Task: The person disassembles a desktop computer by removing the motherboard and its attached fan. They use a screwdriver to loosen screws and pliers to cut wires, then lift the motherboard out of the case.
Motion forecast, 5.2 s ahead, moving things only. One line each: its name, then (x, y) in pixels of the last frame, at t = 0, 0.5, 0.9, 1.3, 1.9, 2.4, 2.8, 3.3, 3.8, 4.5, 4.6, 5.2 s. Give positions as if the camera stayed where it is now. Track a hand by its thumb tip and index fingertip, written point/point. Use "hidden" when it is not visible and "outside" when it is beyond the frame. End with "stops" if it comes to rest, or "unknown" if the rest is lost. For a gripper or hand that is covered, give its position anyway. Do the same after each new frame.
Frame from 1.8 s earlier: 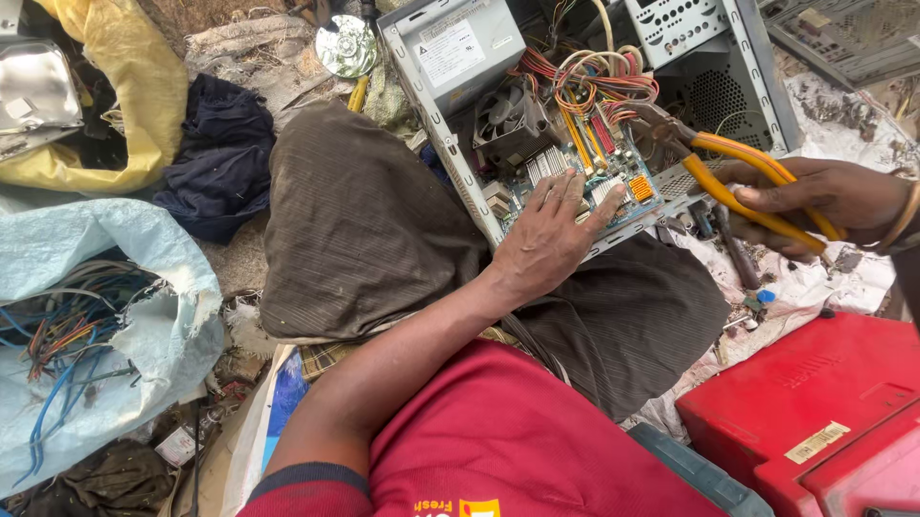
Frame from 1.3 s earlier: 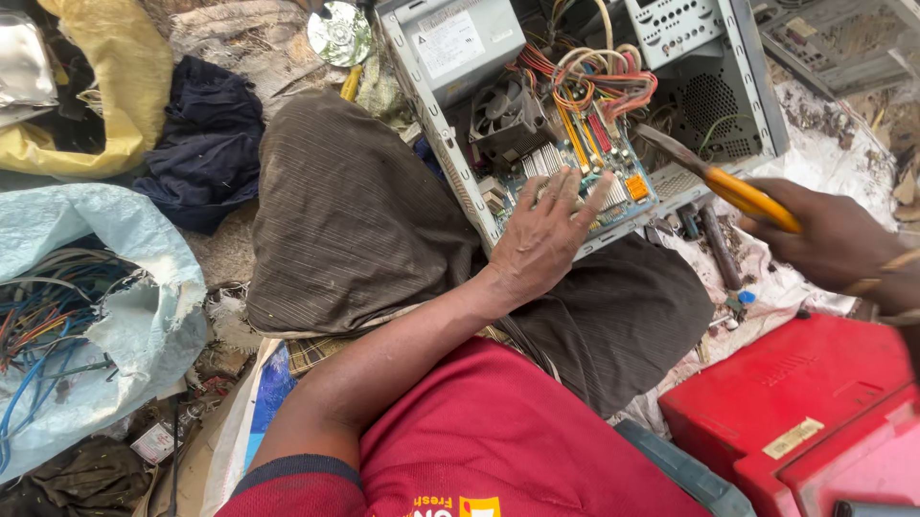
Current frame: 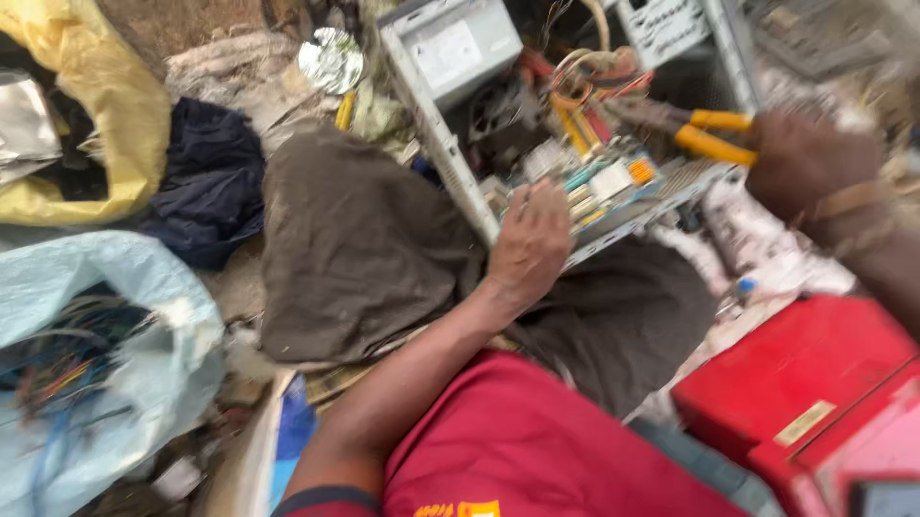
yellow-handled pliers: (687, 129) (625, 186) (596, 184) (642, 173) (729, 202) (639, 296) (653, 265) (605, 179) (624, 186) (816, 217) (813, 212) (798, 184)
motherboard with cooling fan: (558, 155) (558, 155) (558, 155) (558, 155) (558, 155) (558, 155) (554, 166) (547, 165) (550, 168) (565, 169) (577, 158) (590, 143)
open desktop computer case: (572, 98) (578, 82) (576, 81) (574, 80) (582, 103) (582, 103) (582, 103) (582, 103) (582, 103) (576, 112) (581, 103) (575, 79)
multicoloured power cable bundle: (589, 79) (589, 79) (589, 79) (589, 79) (589, 79) (588, 56) (578, 77) stops
left hand: (553, 227)/(554, 184) (554, 221)/(551, 182) (546, 218)/(550, 180) (546, 214)/(550, 184) (602, 183)/(563, 170) (590, 77)/(588, 62) (551, 104)/(566, 84) (535, 150)/(543, 112) (547, 196)/(546, 134) (570, 256)/(548, 142) (590, 242)/(557, 133) (613, 214)/(568, 125)
right hand: (699, 217)/(707, 205) (694, 199)/(706, 185) (661, 200)/(675, 196) (712, 195)/(726, 188) (701, 234)/(688, 215) (630, 315)/(619, 285) (632, 298)/(651, 271) (593, 234)/(631, 196) (632, 239)/(650, 219) (711, 226)/(783, 172) (770, 211)/(866, 160) (693, 169)/(720, 159)

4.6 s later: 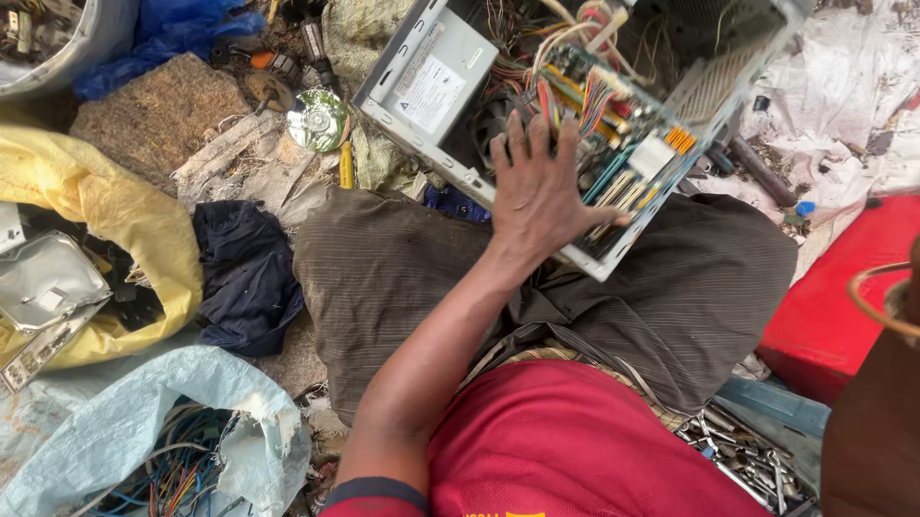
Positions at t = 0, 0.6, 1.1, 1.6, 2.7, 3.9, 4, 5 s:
yellow-handled pliers: (884, 147) (857, 117) hidden hidden (852, 130) (665, 131) (696, 118) (799, 246)
motherboard with cooling fan: (592, 141) (602, 121) (604, 114) (602, 129) stops
open desktop computer case: (582, 86) (569, 64) (576, 50) (574, 61) stops
multicoloured power cable bundle: (578, 72) (578, 72) (578, 72) (557, 69) (553, 62) (549, 77) (548, 74) outside
left hand: (628, 224)/(564, 122) (646, 190)/(574, 112) (624, 179)/(566, 110) (581, 157)/(558, 137) (564, 157)/(553, 151) (565, 164)/(554, 157) (566, 164)/(555, 157) outside
right hand: (831, 159)/outside (727, 129)/(756, 109) (818, 98)/(836, 90) (780, 130)/(807, 132) (800, 181)/(806, 162) (741, 183)/(745, 173) (754, 188)/(760, 180) (767, 278)/(737, 250)

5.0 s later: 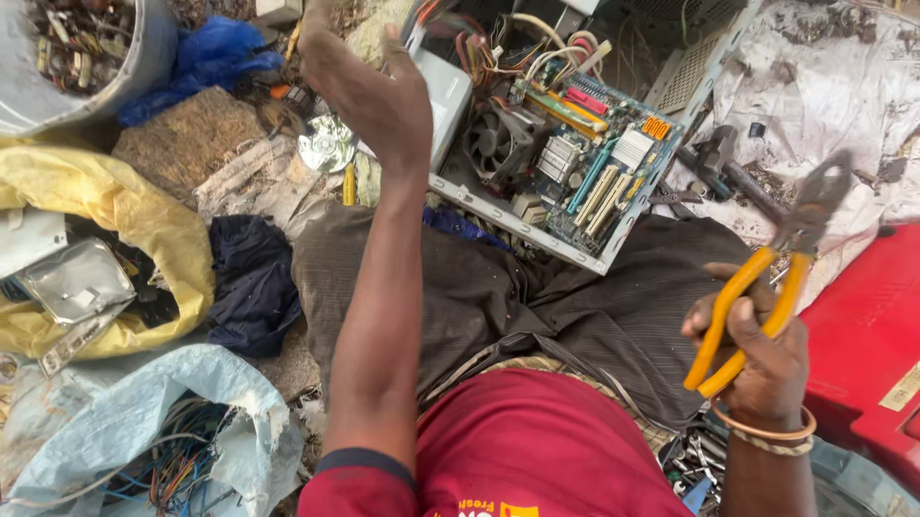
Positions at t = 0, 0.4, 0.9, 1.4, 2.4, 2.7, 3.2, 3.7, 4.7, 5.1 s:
yellow-handled pliers: (773, 270) (735, 295) (699, 296) (670, 312) (628, 216) (631, 210) (640, 207) (632, 210) (620, 212) (596, 243)
motherboard with cooling fan: (572, 151) (572, 151) (572, 151) (527, 95) (469, 64) (448, 52) (481, 181) (468, 195) (374, 170) (355, 149)
open desktop computer case: (568, 89) (568, 89) (568, 89) (568, 89) (567, 82) (560, 88) (548, 86) (547, 109) (551, 107) (557, 107)
multicoloured power cable bundle: (453, 32) (565, 22) (561, 53) stops
left hand: (419, 36)/(366, 15) (547, 57)/(551, 27) (677, 171)/(640, 95) (595, 85)/(597, 19) unknown
right hand: (739, 301)/(717, 272) (707, 324)/(686, 290) (678, 327)/(664, 295) (651, 341)/(635, 309) (571, 223)/(611, 194) (575, 225)/(612, 196) (582, 225)/(610, 197) (574, 227)/(610, 195) (561, 238)/(585, 210) (566, 241)/(564, 241)

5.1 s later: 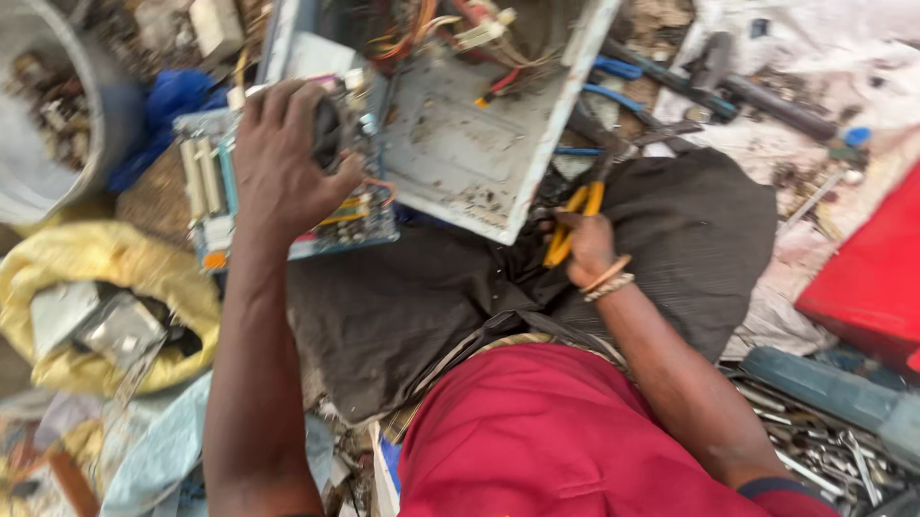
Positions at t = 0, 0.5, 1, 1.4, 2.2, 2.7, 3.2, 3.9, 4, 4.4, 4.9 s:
yellow-handled pliers: (586, 201) (510, 246) stops
blue-handled snips: (632, 126) (632, 126) (639, 126) (713, 115) (634, 230) (604, 276) (581, 295) (586, 138) (528, 83) (417, 48) (413, 59)
left hand: (351, 159)/(320, 91) (352, 163)/(316, 93) (356, 151)/(314, 78) (358, 144)/(317, 73) (362, 143)/(315, 73) (357, 144)/(315, 82) (357, 145)/(293, 78) (359, 161)/(289, 78) (357, 156)/(283, 75) (357, 166)/(283, 85) (359, 166)/(288, 87)
right hand: (554, 206)/(552, 206) (619, 142)/(642, 118) (676, 134)/(681, 128) (770, 93)/(794, 67) (690, 172)/(644, 166) (643, 280)/(592, 245) (585, 327)/(567, 259) (642, 200)/(674, 83) (598, 129)/(571, 28) (482, 42)/outside (487, 82)/outside

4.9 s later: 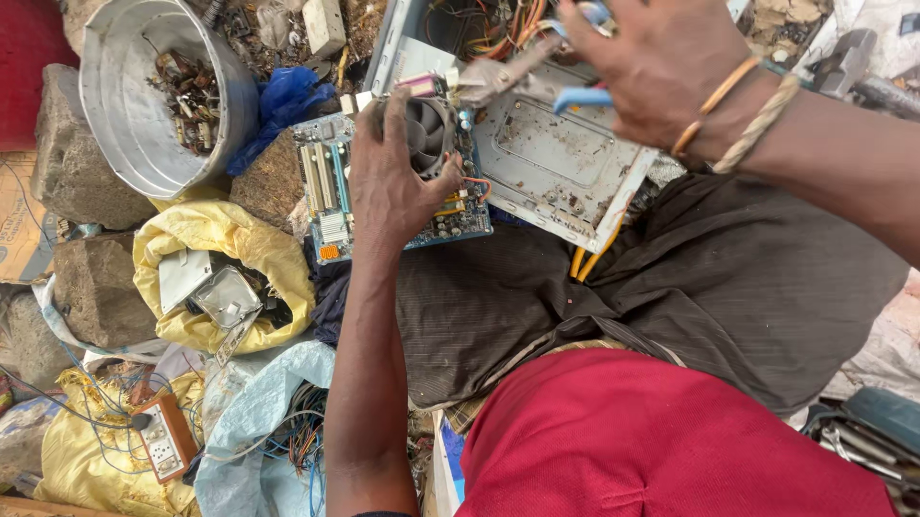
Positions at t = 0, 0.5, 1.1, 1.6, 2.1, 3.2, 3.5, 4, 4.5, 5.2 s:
blue-handled snips: (543, 69) (561, 110) (545, 114) (544, 88) (548, 103) (712, 170) (721, 170) (808, 158) (804, 191) (712, 167)
motherboard with cooling fan: (391, 175) (390, 177) (390, 173) (388, 175) (388, 173) (399, 175) (397, 182) (414, 165) (536, 146) (492, 143)
short red fan wire: (482, 185) (482, 185) (482, 185) (482, 185) (482, 185) (482, 185) hidden hidden hidden (619, 135)
left hand: (454, 164)/(399, 87) (458, 165)/(404, 88) (456, 165)/(405, 87) (457, 165)/(403, 86) (458, 161)/(408, 88) (448, 178)/(463, 149) (458, 174)/(462, 174) (503, 129)/(495, 127) (673, 107)/(675, 94) (632, 107)/(629, 96)
right hand: (598, 86)/outside (590, 158)/(598, 127) (570, 160)/(600, 134) (605, 121)/(626, 90) (571, 136)/(607, 131) (687, 157)/(665, 174) (696, 168)/(686, 172) (749, 204)/(745, 180) (731, 249)/(759, 210) (740, 223)/(765, 136)

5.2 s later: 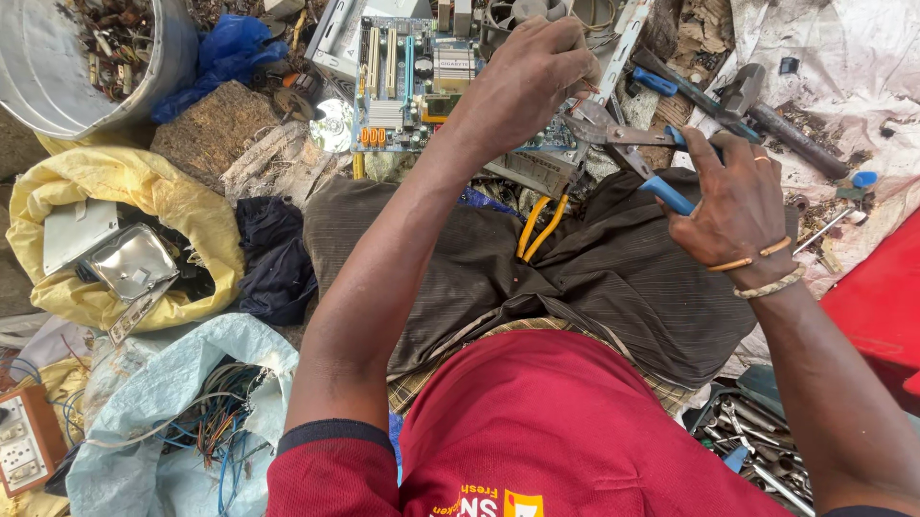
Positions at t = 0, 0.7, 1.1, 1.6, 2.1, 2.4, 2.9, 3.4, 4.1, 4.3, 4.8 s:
blue-handled snips: (644, 155) (633, 191) (625, 162) (623, 109) (580, 130) (503, 163) (537, 190) (510, 200) (491, 224) (486, 229) (489, 234)
motherboard with cooling fan: (463, 89) (452, 102) (452, 102) (452, 102) (452, 102) (452, 102) (452, 102) (452, 102) (471, 75) (592, 47) (809, 44)
open desktop computer case: (489, 50) (489, 50) (489, 50) (489, 50) (489, 50) (489, 50) (489, 50) (489, 50) (529, 51) (527, 51) (508, 58)
short red fan wire: (578, 95) (567, 100) (510, 93) (493, 93) (464, 87) (449, 80) (231, 184) hidden hidden hidden hidden
left hand: (584, 85)/(583, 74) (556, 110)/(551, 102) (506, 121)/(500, 116) (502, 124)/(496, 114) (478, 118)/(479, 112) (456, 110)/(458, 95) (266, 215)/(255, 208) (321, 195)/(263, 175) (439, 70)/(417, 57) outside outside
right hand: (665, 207)/(687, 129) (652, 235)/(671, 168) (650, 193)/(684, 134) (670, 128)/(652, 67) (576, 179)/(620, 90) (518, 198)/(554, 128) (546, 210)/(560, 149) (528, 209)/(545, 160) (520, 216)/(521, 186) (511, 227)/(505, 200) (515, 240)/(508, 205)

